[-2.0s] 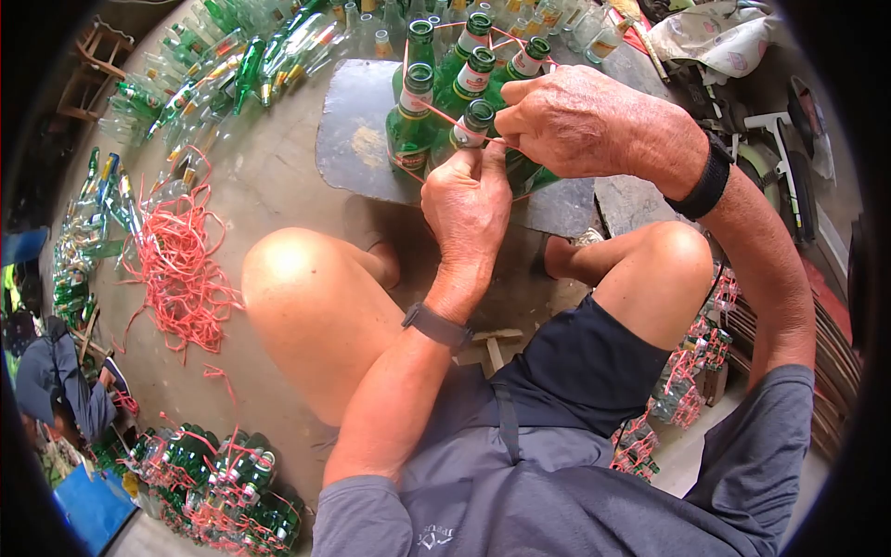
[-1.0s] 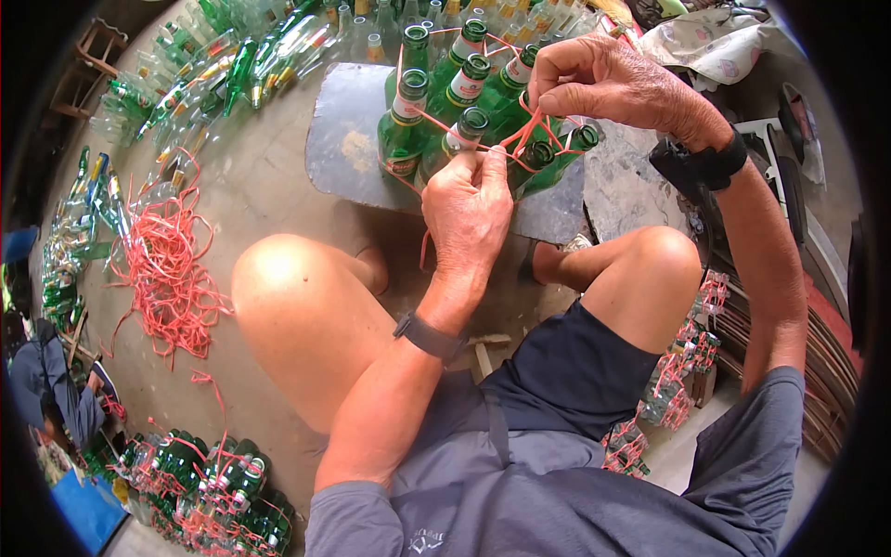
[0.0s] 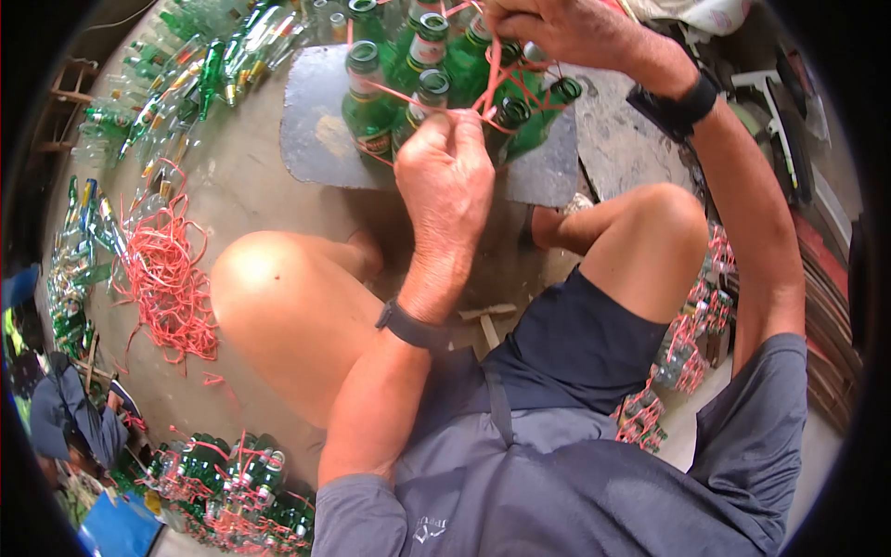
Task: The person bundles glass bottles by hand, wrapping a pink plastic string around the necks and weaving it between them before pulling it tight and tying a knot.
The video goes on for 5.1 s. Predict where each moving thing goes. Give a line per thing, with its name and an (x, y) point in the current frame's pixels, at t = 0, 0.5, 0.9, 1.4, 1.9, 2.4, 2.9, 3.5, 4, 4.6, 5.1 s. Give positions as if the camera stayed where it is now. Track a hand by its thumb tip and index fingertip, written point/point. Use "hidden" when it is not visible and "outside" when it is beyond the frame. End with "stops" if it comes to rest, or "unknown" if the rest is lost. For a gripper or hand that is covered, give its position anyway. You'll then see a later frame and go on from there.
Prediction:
pink plastic string: (487, 97) (479, 107) (478, 108) (478, 111) (472, 112) (471, 112) (484, 104) (456, 109) (461, 104) (471, 110) (459, 121)
left hand: (469, 110)/(470, 132) (459, 119)/(465, 137) (448, 139)/(455, 142) (449, 142)/(458, 150) (437, 148)/(445, 151) (429, 139)/(432, 142) (453, 73)/(433, 90) (416, 63)/(402, 59) (408, 87)/(400, 91) (452, 122)/(455, 114) (442, 145)/(445, 143)
right hand: (507, 34)/(497, 28) (512, 36)/(497, 40) (513, 39)/(503, 39) (502, 132)/(520, 57) (500, 125)/(507, 44) (498, 121)/(515, 48) (495, 129)/(515, 55) (501, 121)/(522, 70) (513, 115)/(511, 48) (548, 89)/(518, 36) (546, 89)/(518, 36)

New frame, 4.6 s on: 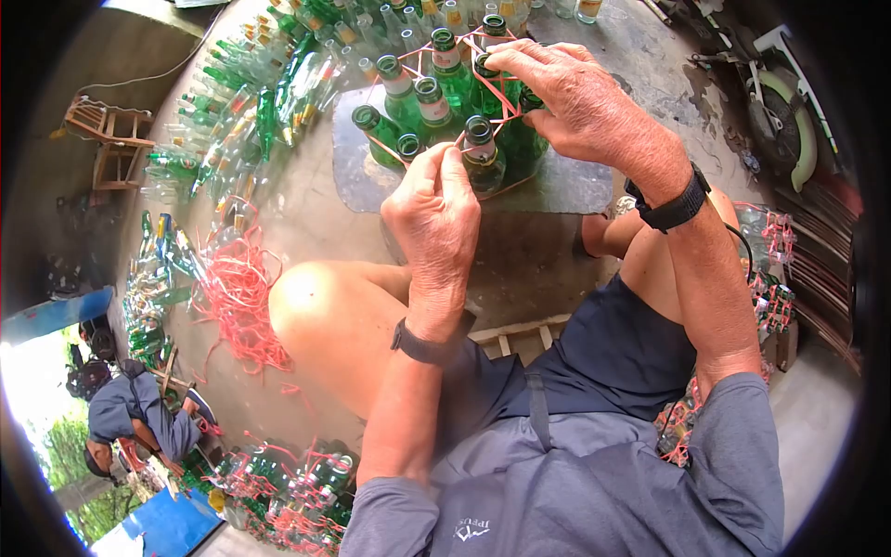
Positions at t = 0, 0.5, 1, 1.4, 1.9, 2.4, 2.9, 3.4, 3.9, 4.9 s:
pink plastic string: (465, 139) (460, 150) (452, 151) (456, 149) (446, 152) (448, 153) (452, 152) (456, 150) (452, 147) (461, 135)
left hand: (451, 153)/(452, 145) (448, 173)/(453, 171) (448, 157)/(456, 167) (449, 153)/(456, 168) (444, 157)/(456, 162) (447, 161)/(462, 176) (454, 160)/(472, 181) (456, 160)/(475, 180) (461, 158)/(480, 181) (456, 152)/(480, 156)
right hand: (538, 102)/(492, 61) (534, 103)/(490, 62) (473, 130)/(455, 129) (473, 149)/(464, 157) (465, 151)/(471, 147) (473, 135)/(466, 129) (467, 129)/(457, 121) (470, 127)/(475, 106) (450, 138)/(455, 117) (460, 100)/(473, 67)

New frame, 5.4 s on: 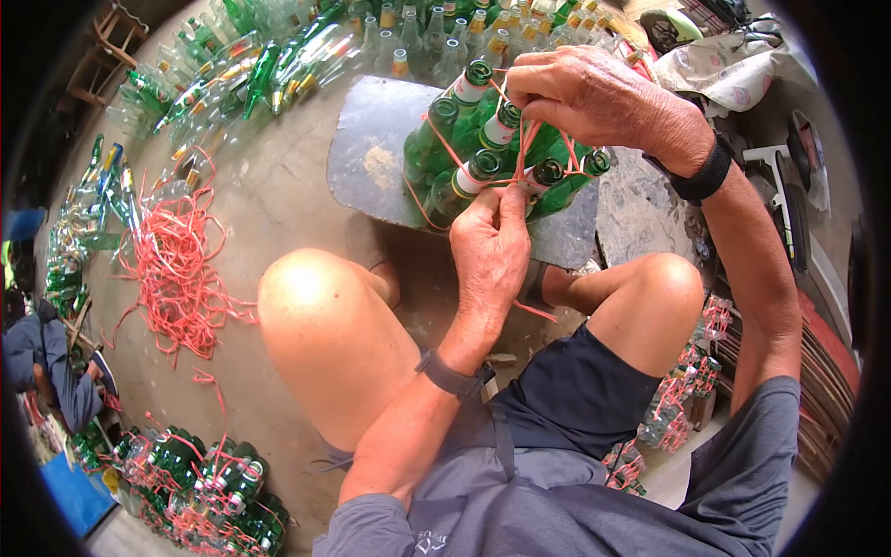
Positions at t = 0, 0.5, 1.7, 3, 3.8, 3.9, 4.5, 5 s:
pink plastic string: (522, 163) (518, 160) (515, 161) (503, 179) stops
left hand: (515, 185)/(529, 194) (516, 185)/(521, 198) (510, 183)/(519, 203) (493, 208)/(506, 232) stops
right hand: (535, 107)/(540, 98) (515, 100)/(513, 91) (502, 98)/(502, 95) (532, 107)/(503, 92) (519, 181)/(511, 110) (518, 180)/(509, 122) (516, 177)/(513, 157) (515, 181)/(526, 162)

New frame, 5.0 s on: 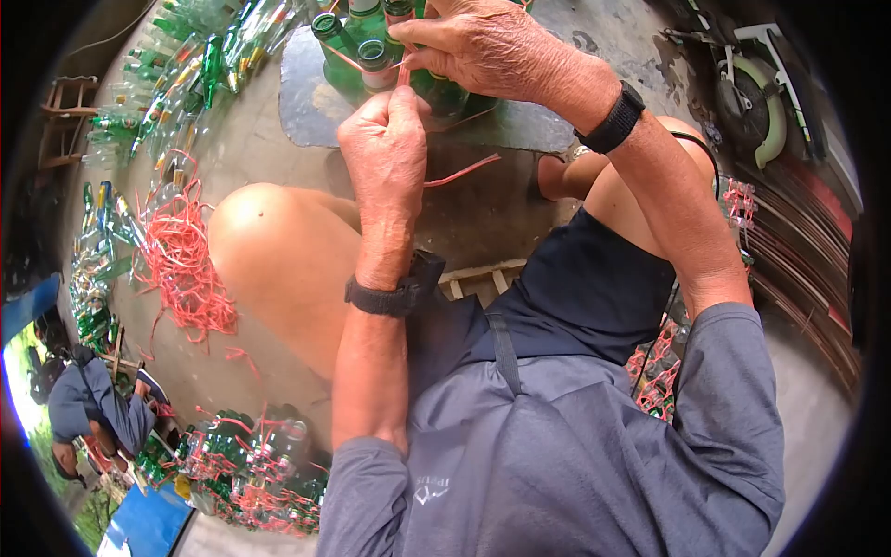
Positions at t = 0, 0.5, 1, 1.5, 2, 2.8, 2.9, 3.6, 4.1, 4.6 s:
pink plastic string: (405, 67) (399, 67) (400, 62) (402, 48) (392, 58) (397, 53) (400, 51) (441, 38) (441, 34) (425, 55)
bundle of green glass bottles: (415, 45) (415, 45) (415, 45) (415, 45) (415, 45) (422, 41) (423, 41) (420, 29) stops
left hand: (409, 90)/(428, 110) (395, 91)/(412, 115) (392, 85)/(403, 107) (380, 29)/(366, 43) (366, 32)/(355, 45) (350, 53)/(355, 60) (355, 53)/(359, 60) (412, 62)/(415, 72) (405, 58)/(411, 59) (393, 79)/(390, 78)
right hand: (417, 57)/(419, 35) (414, 63)/(393, 13) (408, 58)/(390, 5) (411, 50)/(389, 0) (418, 53)/(390, 6) (420, 36)/(416, 13) (424, 36)/(423, 17) (476, 27)/(429, 2) (475, 29)/outside (471, 38)/outside

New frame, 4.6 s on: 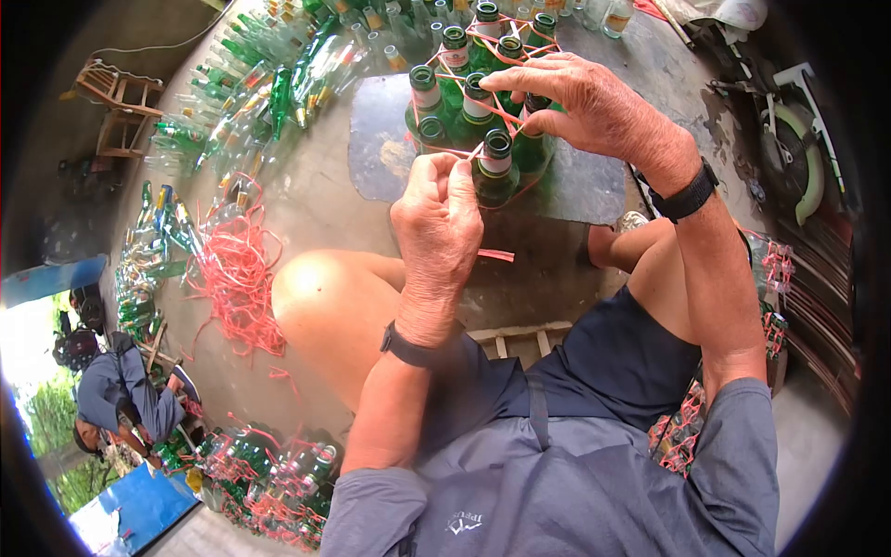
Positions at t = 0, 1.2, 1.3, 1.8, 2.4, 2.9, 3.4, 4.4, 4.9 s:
pink plastic string: (490, 142) (464, 150) (458, 149) (488, 141) (480, 142) (465, 145) stops
left hand: (460, 164)/(457, 162) (454, 157)/(458, 158) (447, 161)/(452, 156) (464, 153)/(469, 148) (468, 147)/(474, 153) (465, 144)/(465, 162) (459, 147)/(463, 166) (459, 149)/(461, 169) (462, 148)/(459, 172)
right hand: (532, 125)/(489, 84) (509, 122)/(490, 103) (507, 126)/(491, 103) (518, 123)/(491, 99) (523, 106)/(491, 100) (498, 133)/(475, 141) (500, 128)/(470, 142) (501, 129)/(469, 140) (524, 136)/(472, 152)

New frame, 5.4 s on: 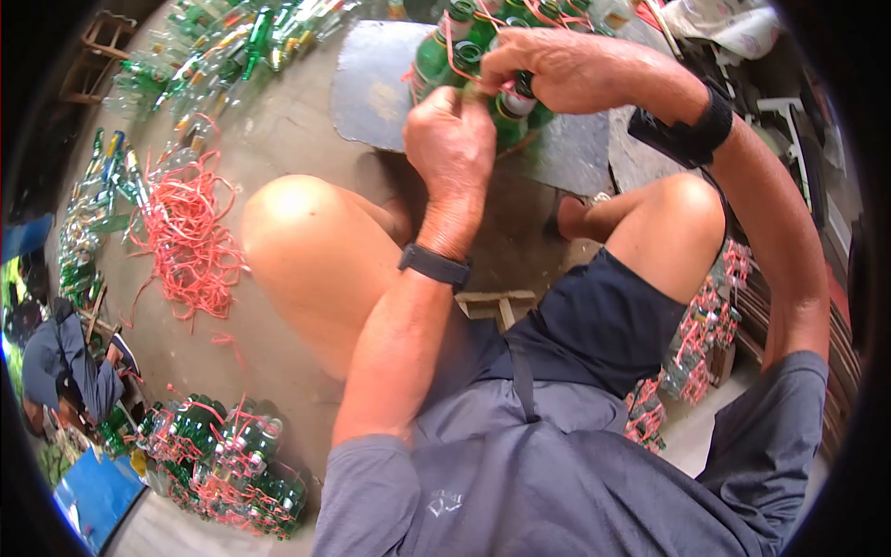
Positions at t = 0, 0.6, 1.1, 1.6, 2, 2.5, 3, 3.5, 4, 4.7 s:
pink plastic string: (476, 84) (476, 80) (487, 80) (499, 73) (500, 68) (505, 69) (506, 53) (520, 50) (527, 46) (531, 41)
left hand: (478, 85)/(466, 112) (476, 90)/(472, 100) (470, 100)/(465, 98) (456, 59)/(448, 33) (473, 55)/(472, 38) (474, 58)/(476, 41) (480, 58)/(485, 34) (509, 65)/(508, 56) (506, 64)/(500, 65) (507, 61)/(502, 63)
right hand: (540, 84)/(495, 93) (526, 76)/(527, 61) (536, 52)/(554, 44) (528, 49)/(528, 38) (516, 44)/(509, 31) (516, 39)/(521, 22) (521, 28)/(530, 20) (531, 30)/(550, 23) (563, 36)/(581, 33) (573, 31)/(592, 29)

